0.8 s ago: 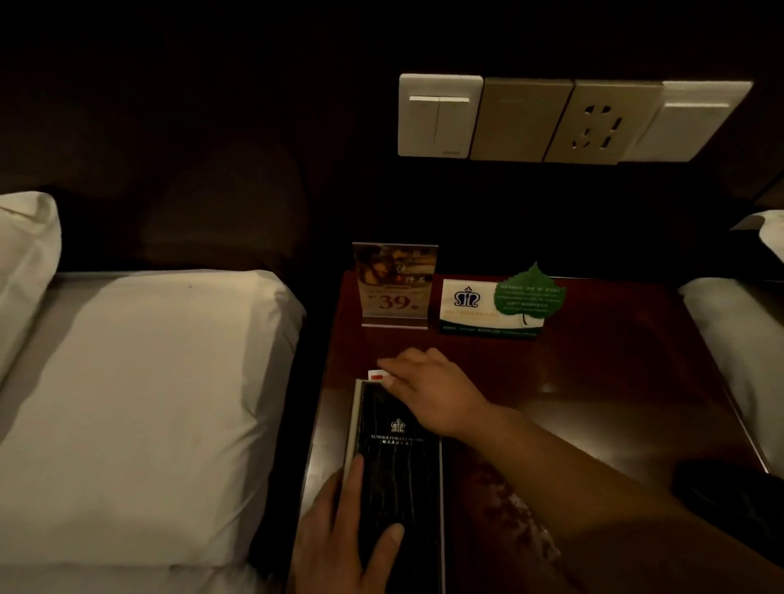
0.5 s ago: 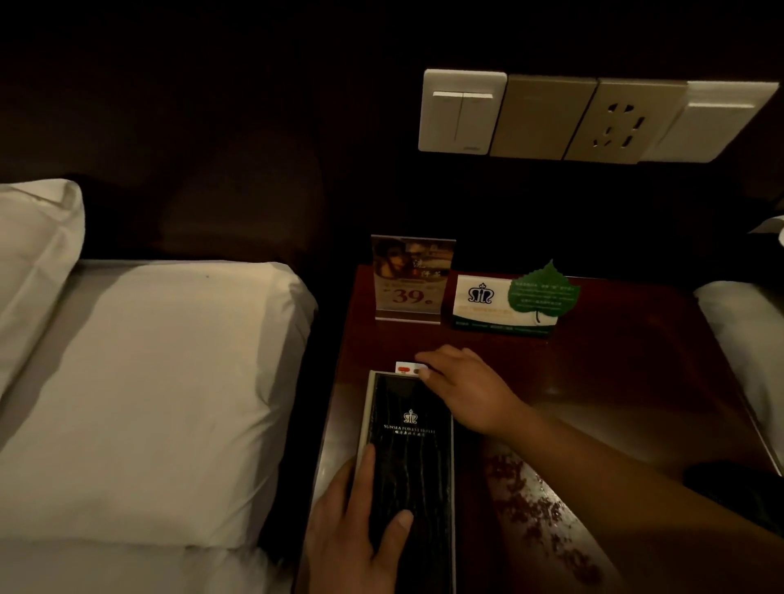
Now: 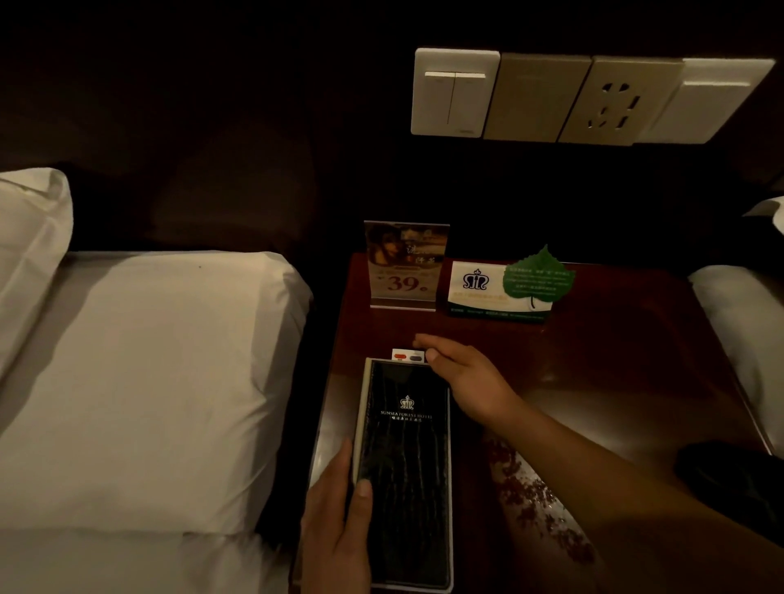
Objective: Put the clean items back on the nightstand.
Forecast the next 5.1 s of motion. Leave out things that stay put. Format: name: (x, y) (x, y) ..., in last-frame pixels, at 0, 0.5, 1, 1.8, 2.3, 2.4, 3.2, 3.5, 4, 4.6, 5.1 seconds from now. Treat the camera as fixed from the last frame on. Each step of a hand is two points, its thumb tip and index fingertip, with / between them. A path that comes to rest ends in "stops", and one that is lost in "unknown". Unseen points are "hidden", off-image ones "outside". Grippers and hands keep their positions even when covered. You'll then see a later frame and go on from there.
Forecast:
left hand: (366, 488)/(352, 436) (355, 470)/(354, 433) (380, 491)/(377, 449) (384, 273)/(390, 265) (384, 276)/(392, 271) (383, 275)/(391, 269) (362, 299)/(352, 266) (348, 390)/(340, 357) (381, 521)/(359, 471) (376, 526)/(357, 473) (371, 518)/(363, 469)
right hand: (428, 349)/(416, 335) (469, 416)/(459, 397) (443, 504)/(467, 440) (537, 304)/(553, 284) (547, 303)/(552, 295) (546, 302)/(553, 295) (556, 305)/(579, 292) (538, 390)/(541, 374) (455, 555)/(458, 499) (400, 372)/(410, 331) (449, 391)/(465, 355)

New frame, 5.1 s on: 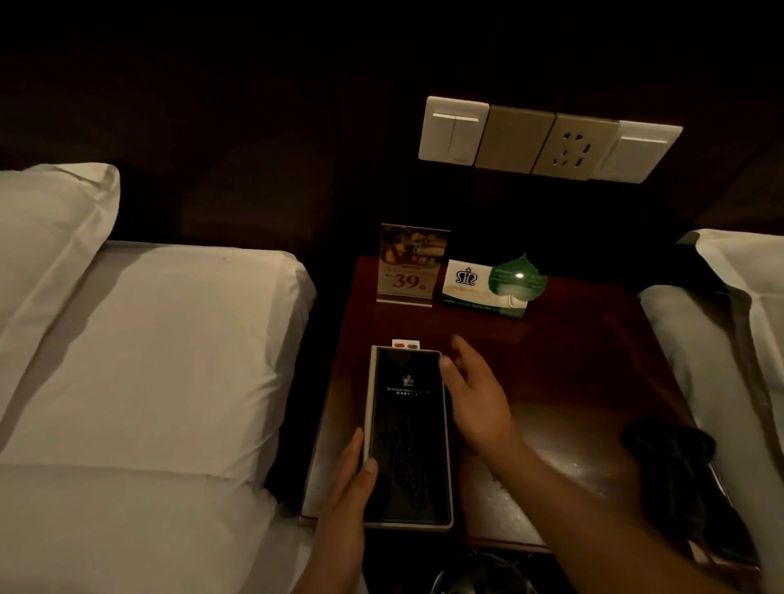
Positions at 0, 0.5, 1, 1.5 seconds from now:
left hand: (374, 457)/(366, 423) (379, 449)/(365, 413) (370, 439)/(372, 413) (370, 447)/(370, 417)
right hand: (441, 357)/(454, 334) (429, 468)/(454, 432) (443, 471)/(447, 441) (432, 480)/(448, 444)

